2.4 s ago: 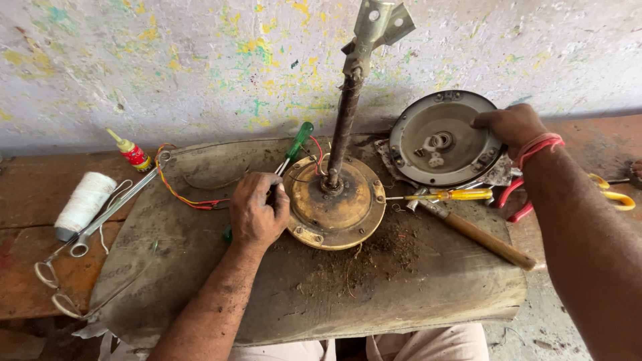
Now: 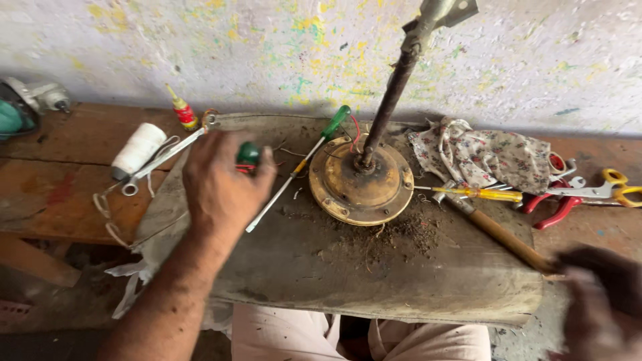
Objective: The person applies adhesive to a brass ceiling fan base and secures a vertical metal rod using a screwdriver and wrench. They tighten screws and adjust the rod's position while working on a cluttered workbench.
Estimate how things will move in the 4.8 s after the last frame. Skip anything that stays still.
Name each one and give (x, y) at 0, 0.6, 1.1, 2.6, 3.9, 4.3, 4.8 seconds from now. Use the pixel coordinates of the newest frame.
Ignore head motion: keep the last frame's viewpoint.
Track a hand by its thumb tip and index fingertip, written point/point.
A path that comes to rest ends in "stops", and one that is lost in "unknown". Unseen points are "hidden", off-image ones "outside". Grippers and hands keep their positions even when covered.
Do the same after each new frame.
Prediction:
green-handled screwdriver: (247, 156) (525, 97) hidden (422, 83) (418, 83) (435, 73) (415, 90)
left hand: (273, 154)/(261, 146) (327, 114)/(328, 107) (393, 127)/(392, 123) (378, 86)/(373, 85) (381, 100)/(388, 98) (392, 124)/(396, 116) (395, 131)/(393, 129)
right hand: (515, 275)/(564, 239) (525, 87)/(540, 77) (403, 66)/(415, 49) (444, 75)/(452, 67) (426, 71)/(463, 49) (426, 74)/(474, 32) (408, 88)/(442, 48)

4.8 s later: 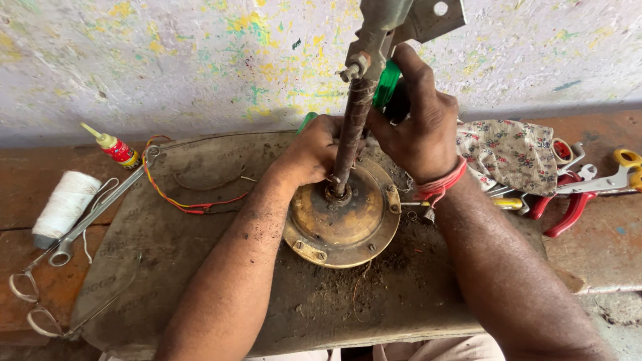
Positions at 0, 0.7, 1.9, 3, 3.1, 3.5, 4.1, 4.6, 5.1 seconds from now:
left hand: (365, 151)/(362, 146) (367, 152)/(364, 143) (368, 150)/(364, 145) (369, 145)/(366, 140) (371, 146)/(366, 138) (365, 148)/(373, 133) (364, 154)/(368, 143) (371, 149)/(368, 143) (369, 147)/(366, 148)
right hand: (371, 101)/(405, 52) (369, 100)/(404, 55) (378, 87)/(381, 76) (369, 102)/(372, 85) (375, 99)/(370, 88) (355, 109)/(369, 99) (364, 103)/(373, 102) (365, 104)/(372, 88) (369, 106)/(367, 98)

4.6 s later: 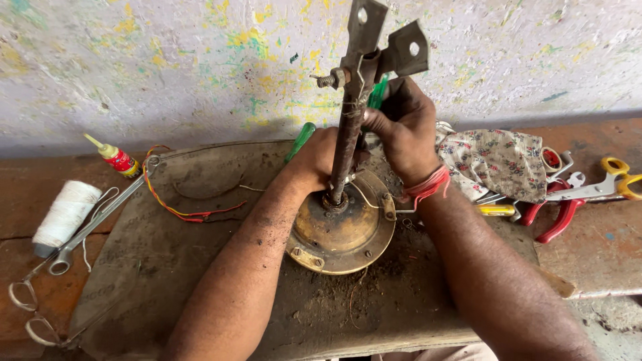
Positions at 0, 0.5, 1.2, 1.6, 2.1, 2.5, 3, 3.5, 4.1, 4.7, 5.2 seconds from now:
green-handled screwdriver: (372, 108) (371, 107) (319, 99) (318, 90) (381, 110) (425, 90) (410, 101) (403, 103) (376, 119) (368, 113) (363, 120)
left hand: (368, 156)/(366, 149) (366, 153)/(363, 154) (337, 120)/(338, 118) (335, 117)/(331, 119) (342, 125)/(341, 123) (351, 151)/(348, 146) (337, 159)/(327, 149) (284, 224)/(279, 211) (351, 166)/(350, 149) (356, 173)/(351, 158) (356, 167)/(353, 156)
right hand: (361, 112)/(369, 96) (365, 114)/(364, 107) (362, 169)/(355, 161) (410, 148)/(404, 142) (391, 138)/(389, 101) (442, 81)/(450, 70) (421, 90)/(432, 81) (409, 87)/(461, 32) (361, 118)/(407, 62) (363, 115)/(376, 68) (363, 96)/(362, 73)

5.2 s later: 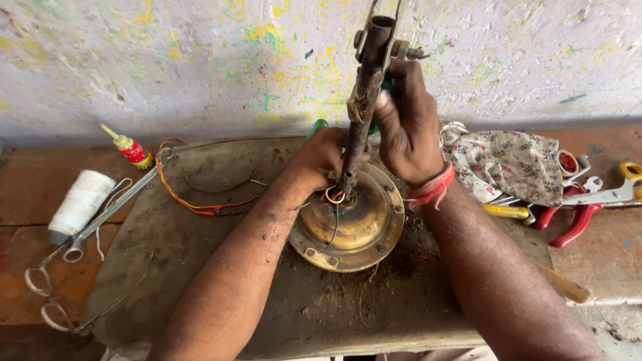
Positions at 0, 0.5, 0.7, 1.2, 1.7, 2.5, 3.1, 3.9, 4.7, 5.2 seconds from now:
green-handled screwdriver: (375, 120) hidden hidden hidden (375, 119) (375, 106) (375, 97) (375, 101) stops
left hand: (364, 167)/(362, 156) (356, 172)/(355, 159) (357, 173)/(356, 160) (367, 165)/(363, 151) (368, 164)/(361, 153) (364, 162)/(360, 149) (364, 159)/(365, 143) (365, 152)/(366, 139) (369, 152)/(359, 140) (367, 149)/(360, 140)
right hand: (376, 95)/(375, 73) (382, 68)/(364, 58) (376, 53)/(364, 75) (391, 55)/(366, 64) (396, 61)/(366, 66) (379, 87)/(373, 86) (356, 102)/(364, 97) (361, 109)/(356, 94) (349, 115)/(356, 94) (351, 120)/(354, 97)

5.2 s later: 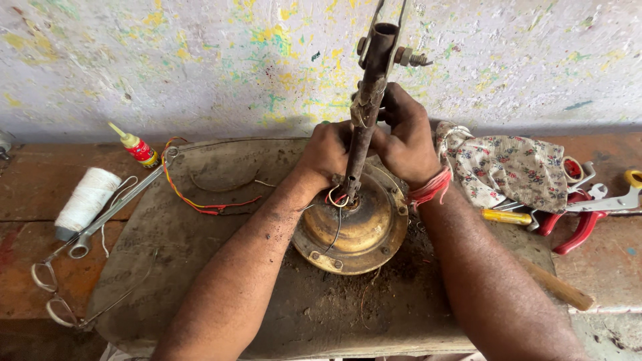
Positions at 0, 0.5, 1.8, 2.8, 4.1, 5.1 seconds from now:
green-handled screwdriver: (382, 103) (378, 101) (346, 92) (381, 115) (397, 105) (380, 127)
left hand: (375, 149)/(368, 140) (295, 104)/(281, 71) (342, 115)/(353, 78) (351, 123)/(362, 74) (362, 169)/(357, 158) (364, 143)/(360, 145)
right hand: (361, 120)/(364, 97) (373, 111)/(382, 78) (375, 126)/(369, 112) (365, 141)/(359, 127) (391, 121)/(384, 99) (367, 145)/(374, 130)

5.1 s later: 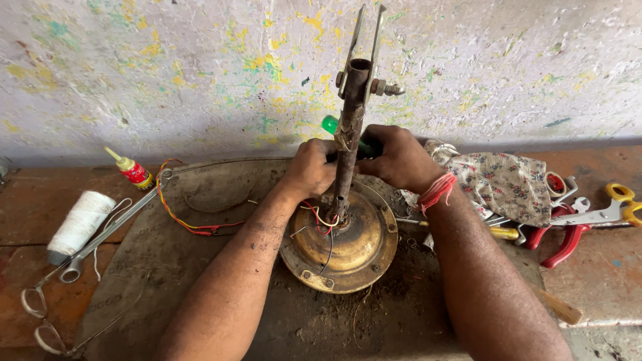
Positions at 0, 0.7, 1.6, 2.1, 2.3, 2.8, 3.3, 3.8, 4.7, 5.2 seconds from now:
green-handled screwdriver: (365, 149) (406, 130) (444, 170) (418, 156) (410, 165) (402, 169) (394, 173) (394, 176) (403, 169) (398, 164)
left hand: (352, 164)/(348, 166) (357, 191)/(342, 186) (316, 190)/(304, 196) (317, 178)/(315, 171) (367, 183)/(375, 173) (386, 194)/(384, 187) (377, 181)/(361, 183) (377, 235)/(328, 192) (371, 235)/(332, 202) (371, 235)/(333, 203)
right hand: (354, 167)/(360, 152) (398, 146)/(400, 137) (428, 171)/(437, 174) (407, 150)/(459, 70) (396, 161)/(429, 93) (382, 164)/(412, 114) (384, 143)/(406, 125) (418, 98)/(396, 137) (415, 96)/(404, 124) (389, 115)/(415, 125)

